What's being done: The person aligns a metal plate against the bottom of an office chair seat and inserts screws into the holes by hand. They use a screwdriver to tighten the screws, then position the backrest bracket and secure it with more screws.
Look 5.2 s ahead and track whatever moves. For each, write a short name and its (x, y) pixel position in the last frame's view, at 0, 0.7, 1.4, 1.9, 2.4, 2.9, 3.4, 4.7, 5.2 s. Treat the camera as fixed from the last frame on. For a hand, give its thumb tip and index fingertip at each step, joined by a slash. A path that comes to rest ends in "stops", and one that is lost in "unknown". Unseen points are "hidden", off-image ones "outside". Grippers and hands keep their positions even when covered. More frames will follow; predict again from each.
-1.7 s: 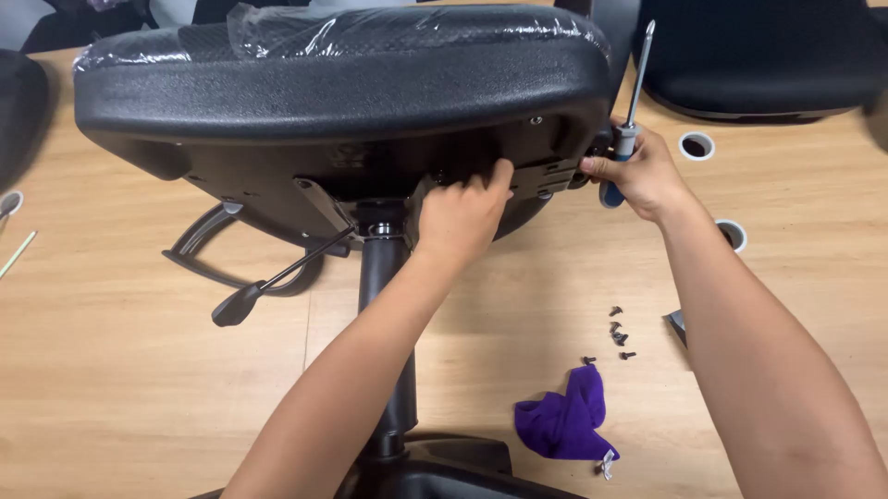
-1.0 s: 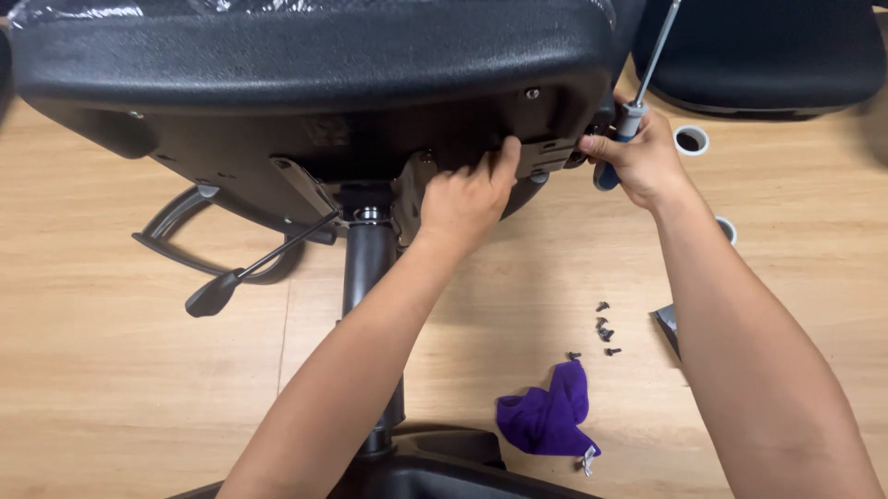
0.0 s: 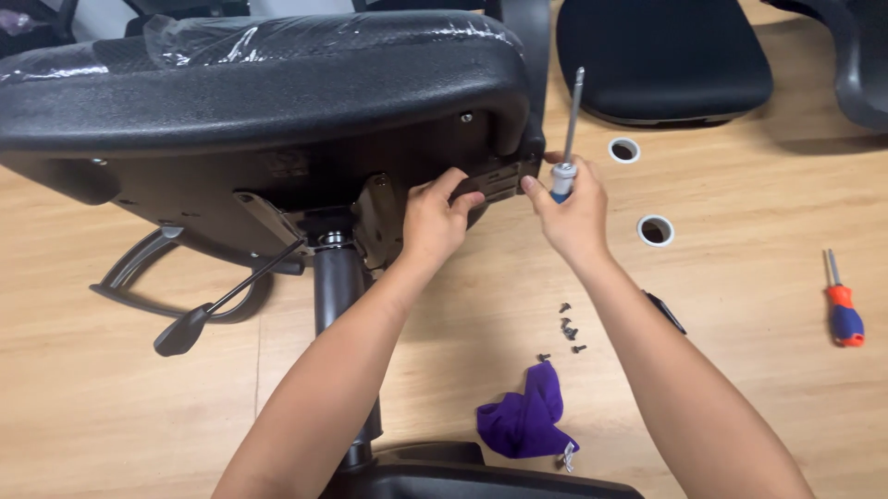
blue and grey screwdriver: (566, 164) (513, 360) (507, 355) (507, 355) (507, 355) (507, 355) (533, 320) (542, 258) (543, 257)
small black screw: (565, 306) (565, 306) (567, 299) (522, 204) (496, 178) (493, 173) (493, 173) (498, 168) (501, 169)
right hand: (529, 179)/(553, 156) (515, 373)/(518, 361) (559, 307)/(572, 301) (525, 213)/(533, 201) (487, 187)/(513, 177) (491, 315)/(518, 311) (540, 336)/(535, 328) (554, 274)/(553, 257) (555, 273)/(552, 256)

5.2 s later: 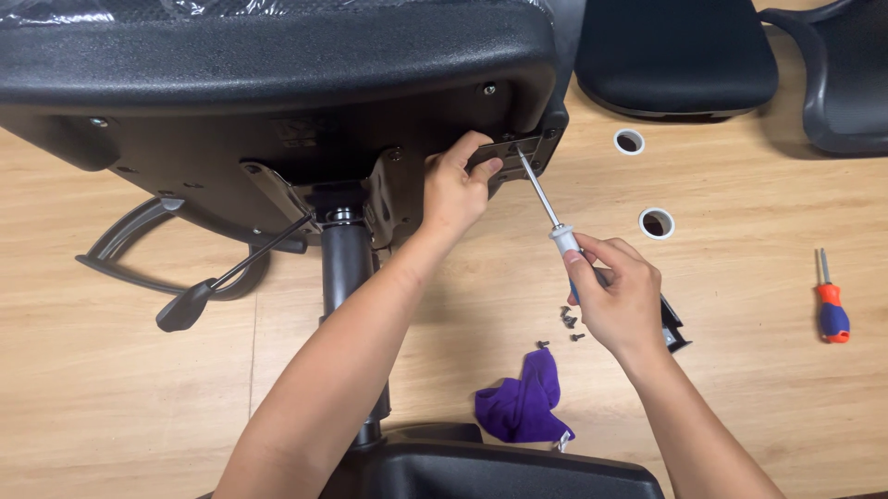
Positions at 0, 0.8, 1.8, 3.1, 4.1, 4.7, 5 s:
blue and grey screwdriver: (563, 237) (563, 240) (562, 242) (566, 222) (557, 219) stops
armrest with metal mounting plate: (526, 150) (524, 151) (523, 150) (528, 145) (519, 130) stops
small black screw: (518, 147) (516, 149) (516, 150) (520, 139) (508, 127) stops
left hand: (499, 158)/(494, 151) (498, 159)/(493, 151) (500, 158)/(491, 149) (502, 150)/(497, 143) (497, 153)/(470, 140) stops
right hand: (570, 255)/(566, 238) (573, 257)/(571, 238) (571, 259)/(571, 240) (579, 266)/(589, 228) (568, 261)/(572, 225) (578, 248)/(582, 218) (585, 247)/(581, 219)

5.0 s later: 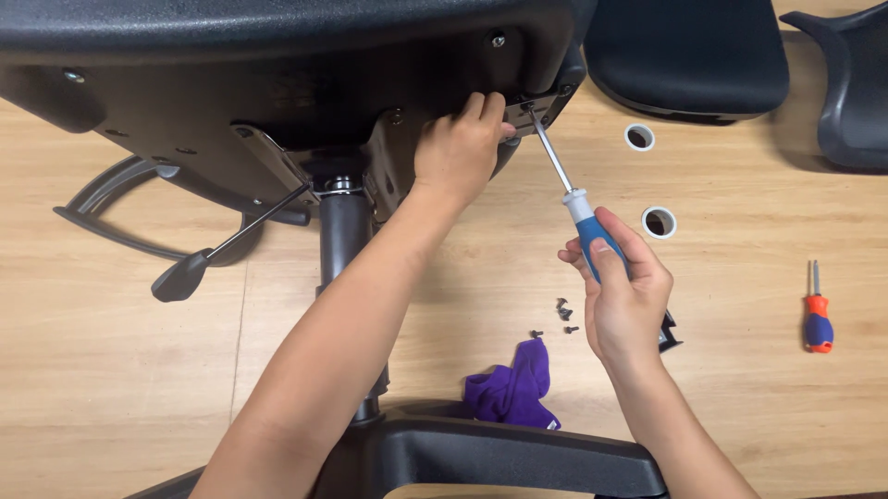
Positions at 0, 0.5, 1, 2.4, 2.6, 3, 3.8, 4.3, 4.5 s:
armrest with metal mounting plate: (538, 111) (534, 105) (538, 104) (533, 99) (535, 104) (539, 106) (530, 130) stops
left hand: (516, 128)/(489, 114) (516, 122)/(488, 108) (518, 124)/(489, 108) (514, 122)/(485, 106) (488, 125)/(483, 104) (467, 118)/(462, 70) (494, 149)/(509, 186) (479, 120)/(519, 145) (478, 124)/(521, 145)
right hand: (598, 241)/(596, 212) (626, 223)/(623, 208) (593, 244)/(626, 212) (627, 210)/(606, 213) (605, 211)/(591, 211) (619, 205)/(596, 210) (551, 247)/(561, 212) (552, 248)/(584, 222) (587, 231)/(563, 227)

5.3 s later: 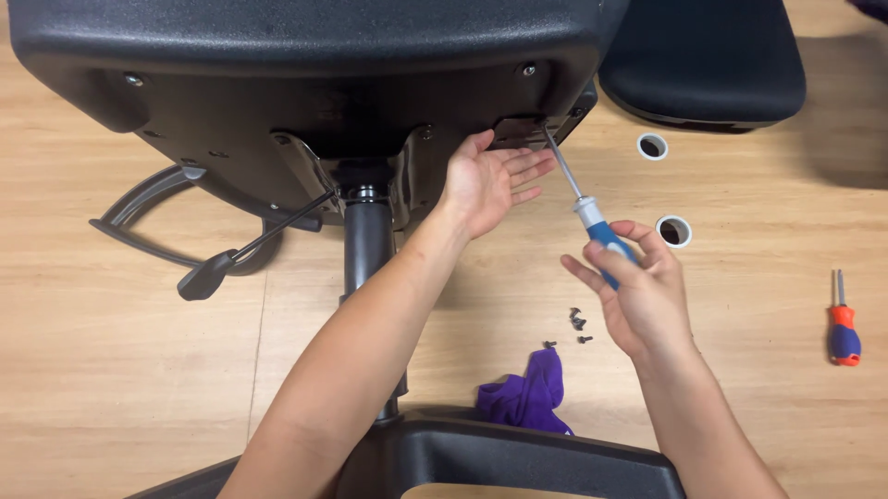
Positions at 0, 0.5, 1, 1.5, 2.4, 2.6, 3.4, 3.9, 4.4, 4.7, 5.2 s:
blue and grey screwdriver: (587, 209) (577, 210) (573, 210) (572, 210) (607, 109) (603, 104) (636, 158) (631, 84) (597, 71) (618, 67) (611, 191)
black office chair: (333, 108) (333, 108) (333, 108) (333, 108) (330, 114) (327, 111) (332, 107) (352, 84) (344, 95) (337, 97) (333, 95)
armrest with metal mounting plate: (544, 128) (544, 127) (549, 128) (549, 126) (544, 133) (540, 128) (540, 120) (545, 116) (532, 104) (539, 98) (548, 102)
left hand: (491, 131)/(533, 150) (489, 132)/(531, 150) (520, 117)/(525, 163) (519, 117)/(523, 153) (509, 124)/(521, 160) (506, 116)/(515, 153) (494, 116)/(525, 124) (516, 148)/(494, 152) (492, 124)/(500, 58) (496, 129)/(495, 60) (481, 121)/(514, 70)
right hand: (598, 244)/(611, 228) (613, 227)/(586, 234) (604, 224)/(568, 230) (580, 228)/(581, 222) (589, 124)/(592, 110) (585, 119)/(591, 102) (632, 183)/(635, 173) (607, 94)/(609, 92) (577, 84)/(589, 71) (601, 88)/(614, 70) (608, 215)/(614, 211)

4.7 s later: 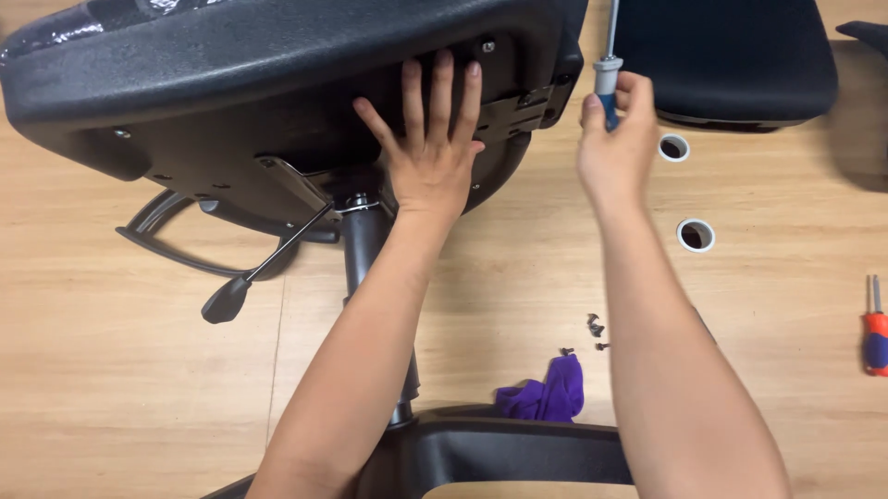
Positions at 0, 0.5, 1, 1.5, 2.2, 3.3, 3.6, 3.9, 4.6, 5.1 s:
blue and grey screwdriver: (606, 73) (600, 204) (577, 205) (588, 206) (576, 201) (563, 207) (565, 206) (567, 204) (555, 210) (561, 211)
armrest with metal mounting plate: (524, 111) (529, 116) (524, 122) (523, 119) (522, 134) stops
left hand: (485, 143)/(474, 76) (470, 135)/(495, 85) (463, 138)/(493, 110) (463, 141)/(483, 119) (469, 148)/(493, 109) (467, 151)/(492, 115) (464, 153)/(492, 114) (463, 152)/(481, 114) stops
right hand: (590, 96)/(603, 77) (600, 229)/(607, 224) (576, 226)/(588, 213) (596, 224)/(609, 212) (581, 217)/(590, 204) (575, 214)/(566, 213) (577, 215)/(576, 215) (581, 213)/(573, 215) (569, 209)/(550, 215) (560, 209)/(554, 220)

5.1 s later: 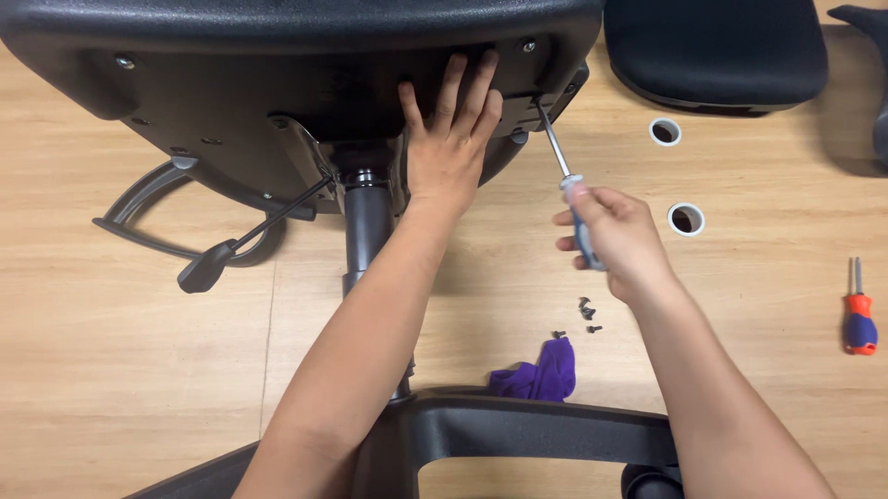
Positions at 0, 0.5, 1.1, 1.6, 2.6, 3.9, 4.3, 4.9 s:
blue and grey screwdriver: (572, 187) (568, 188) (504, 262) (521, 266) stops
black office chair: (330, 90) (330, 90) (344, 94) (332, 95) (341, 83) (344, 77) (356, 75) (351, 78)
armrest with metal mounting plate: (540, 109) (540, 109) (540, 109) (540, 109) (547, 75) (560, 88) (573, 94) (563, 103)
left hand: (467, 130)/(491, 91) (473, 132)/(496, 92) (471, 139)/(462, 133) (466, 137)/(457, 131) (441, 94)/(377, 28) (511, 99)/(422, 23) (509, 104)/(450, 29) (498, 124)/(501, 120)
right hand: (569, 186)/(561, 199) (568, 189)/(553, 206) (511, 270)/(513, 267) (555, 138)/(537, 156) (597, 19)/(560, 16) (613, 43)/(579, 33) (580, 108)/(601, 60) (583, 129)/(597, 74)

